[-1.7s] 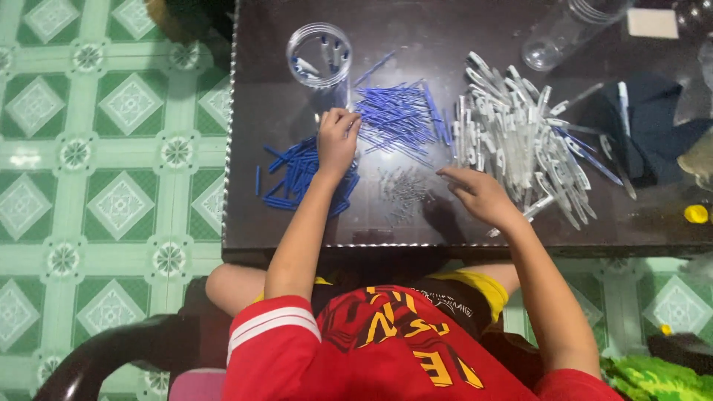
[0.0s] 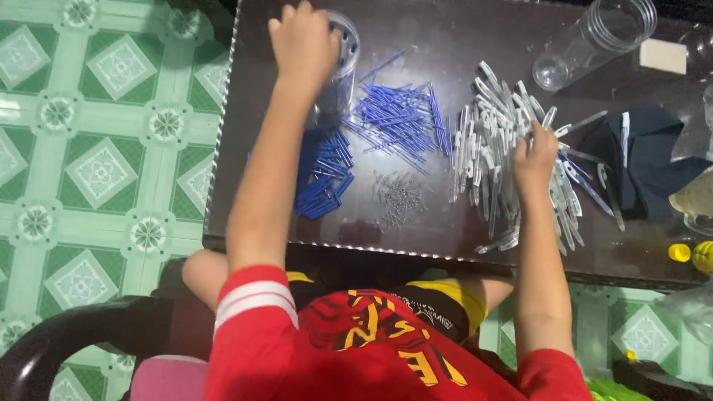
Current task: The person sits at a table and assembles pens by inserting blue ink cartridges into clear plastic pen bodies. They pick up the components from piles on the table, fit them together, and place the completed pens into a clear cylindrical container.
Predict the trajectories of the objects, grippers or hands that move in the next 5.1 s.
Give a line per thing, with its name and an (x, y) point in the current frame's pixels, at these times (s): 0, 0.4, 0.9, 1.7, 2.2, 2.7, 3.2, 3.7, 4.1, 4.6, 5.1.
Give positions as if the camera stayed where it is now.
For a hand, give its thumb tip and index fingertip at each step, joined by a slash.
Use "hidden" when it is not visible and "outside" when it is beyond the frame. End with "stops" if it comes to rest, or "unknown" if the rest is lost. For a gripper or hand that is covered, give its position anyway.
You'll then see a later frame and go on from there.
clear pen body: hidden hidden (339, 44) (372, 141) (408, 259) (398, 276) (416, 282) (427, 268) (416, 263) (432, 220) (404, 209)
blue plastic pen tube: hidden hidden hidden hidden hidden hidden hidden hidden hidden (406, 210) (335, 197)
left hand: (333, 35)/(325, 32) (347, 32)/(337, 38) (349, 32)/(340, 30) (364, 154)/(366, 132) (401, 268)/(406, 244) (391, 290)/(378, 273) (406, 295)/(400, 277) (411, 278)/(412, 262) (407, 290)/(407, 275) (397, 201)/(388, 217) (333, 191)/(333, 204)
right hand: (524, 138)/(532, 119) (570, 161)/(586, 145) (595, 175)/(604, 164) (377, 143)/(370, 131) (420, 264)/(387, 260) (406, 278)/(379, 275) (424, 278)/(412, 296) (431, 263)/(417, 280) (424, 278)/(422, 299) (426, 227)/(423, 210) (377, 200)/(368, 193)

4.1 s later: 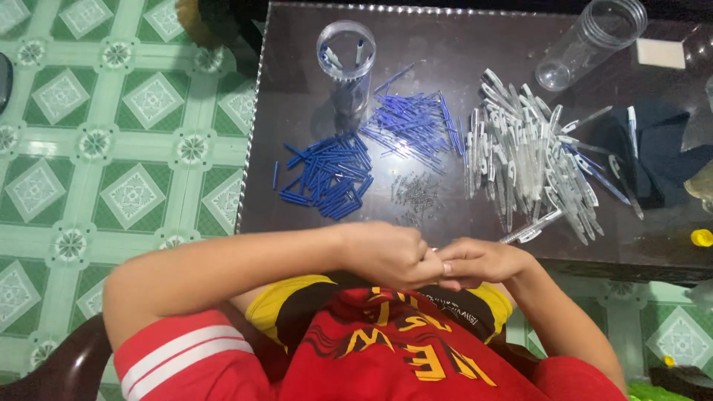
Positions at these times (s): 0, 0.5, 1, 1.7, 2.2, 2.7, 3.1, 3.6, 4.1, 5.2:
clear pen body: (435, 253) (448, 215) (420, 209) (417, 200) (436, 195) (505, 213) (459, 209) (495, 159) hidden hidden
blue plastic pen tube: hidden (422, 207) (353, 201) hidden hidden hidden hidden hidden hidden hidden
thin blue ink cartridge: hidden hidden (375, 200) (390, 197) (412, 192) (382, 118) (400, 108) hidden hidden hidden
left hand: (428, 274)/(427, 262) (413, 199)/(406, 214) (352, 195)/(352, 208) (368, 192)/(381, 193) (411, 189)/(416, 182) (381, 125)/(383, 116) (397, 110)/(402, 101) (389, 107)/(390, 99) (330, 54)/(319, 24) (360, 35)/(351, 32)
right hand: (444, 269)/(443, 291) (442, 222)/(438, 205) (393, 202)/(384, 196) (401, 201)/(399, 197) (424, 199)/(424, 195) (442, 213)/(437, 205) (414, 214)/(416, 212) (496, 174)/(495, 173) (515, 130)/(519, 125) (547, 156)/(564, 150)

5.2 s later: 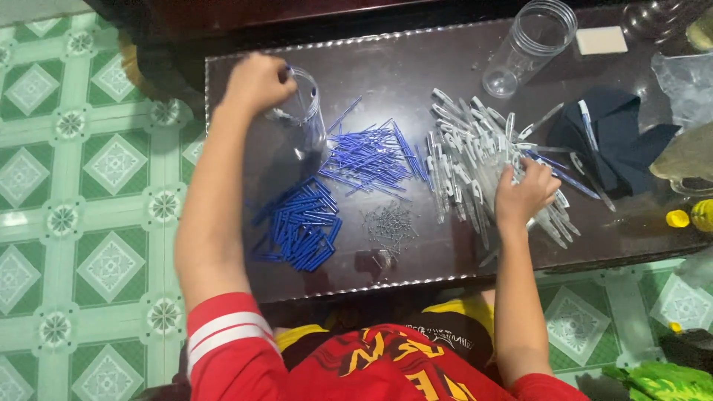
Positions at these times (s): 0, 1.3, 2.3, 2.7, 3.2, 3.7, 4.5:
clear pen body: (293, 87) (390, 293) (396, 220) (382, 212) (386, 208) (427, 205) (430, 164)
thin blue ink cartridge: hidden hidden (362, 211) (354, 203) (369, 198) (354, 145) hidden
left hand: (293, 84)/(284, 81) (375, 297)/(370, 298) (294, 237)/(298, 233) (299, 237)/(285, 221) (360, 195)/(366, 187) (360, 152)/(355, 143) (367, 144)/(364, 139)
right hand: (507, 167)/(521, 159) (402, 295)/(382, 284) (390, 226)/(379, 211) (378, 223)/(367, 206) (387, 218)/(375, 202) (422, 212)/(416, 197) (393, 151)/(393, 149)

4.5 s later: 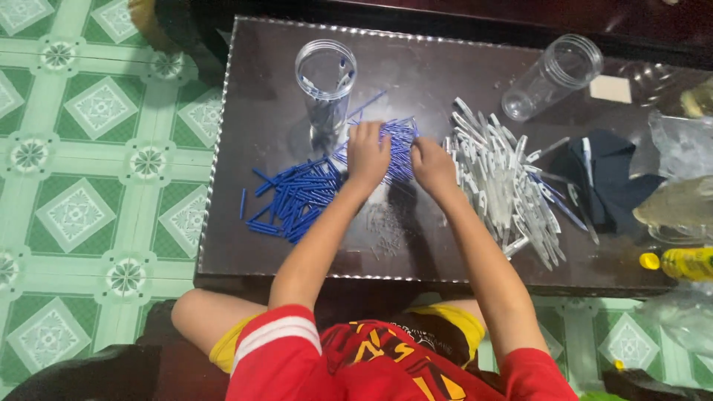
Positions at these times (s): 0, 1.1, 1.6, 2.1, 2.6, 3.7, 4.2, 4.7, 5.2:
clear pen body: (443, 167) (464, 237) (444, 183) hidden hidden hidden hidden hidden hidden
clear pen body: hidden hidden hidden hidden hidden (308, 77) (309, 65) (352, 252) (378, 292)
left hand: (387, 136)/(384, 130) (316, 187)/(312, 176) (282, 192)/(277, 184) (309, 84)/(324, 76) (324, 85)/(320, 86) (295, 75)/(294, 75) (295, 52)/(294, 50) (356, 259)/(332, 243) (363, 288)/(357, 301)
right hand: (411, 148)/(410, 146) (405, 218)/(401, 217) (433, 193)/(441, 185) (503, 139)/(514, 127) (540, 213)/(562, 205) (530, 253)/(532, 247) (519, 258)/(516, 255) (361, 259)/(353, 242) (388, 299)/(379, 285)

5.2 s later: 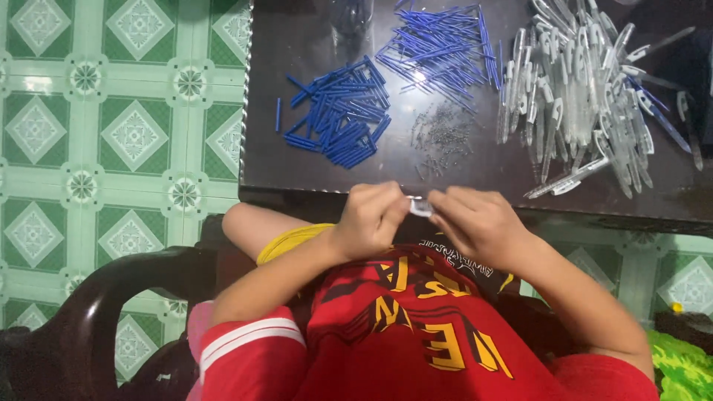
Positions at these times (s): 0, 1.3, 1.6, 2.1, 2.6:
clear pen body: (421, 207) (458, 144) (449, 134) (442, 128) (483, 105)
blue plastic pen tube: hidden (364, 120) (326, 117) hidden hidden
thin blue ink cartridge: hidden (446, 141) (430, 124) (421, 123) (457, 109)
left hand: (405, 201)/(397, 216) (343, 98)/(339, 141) (330, 115)/(326, 129) (423, 129)/(422, 121) (442, 104)/(443, 105)
right hand: (432, 216)/(423, 200) (462, 152)/(462, 146) (439, 141)/(431, 120) (440, 133)/(425, 122) (487, 113)/(478, 112)

